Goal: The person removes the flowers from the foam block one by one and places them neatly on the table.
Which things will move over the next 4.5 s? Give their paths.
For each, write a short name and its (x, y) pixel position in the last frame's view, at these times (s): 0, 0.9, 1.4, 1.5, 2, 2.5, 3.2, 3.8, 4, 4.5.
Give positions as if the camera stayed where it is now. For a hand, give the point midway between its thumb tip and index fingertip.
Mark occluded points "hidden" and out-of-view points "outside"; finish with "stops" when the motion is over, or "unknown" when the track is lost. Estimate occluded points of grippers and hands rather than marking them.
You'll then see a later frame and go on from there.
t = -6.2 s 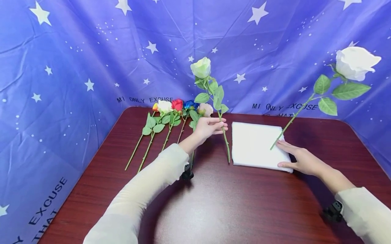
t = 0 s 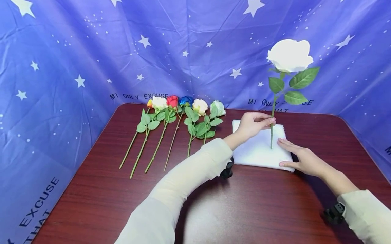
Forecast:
large white rose: (277, 94) (258, 96) (249, 100) (247, 100) (244, 103) (237, 95) (228, 102) (224, 127) (226, 134) (227, 136)
white foam block: (261, 145) (261, 145) (261, 145) (261, 145) (261, 145) (261, 145) (265, 145) (270, 146) stops
left hand: (278, 120) (272, 122) (268, 127) (268, 127) (266, 127) (264, 115) (238, 126) (227, 146) (230, 150) (232, 149)
right hand: (282, 154) (281, 154) (281, 154) (281, 154) (281, 154) (281, 154) (286, 155) (293, 156) stops

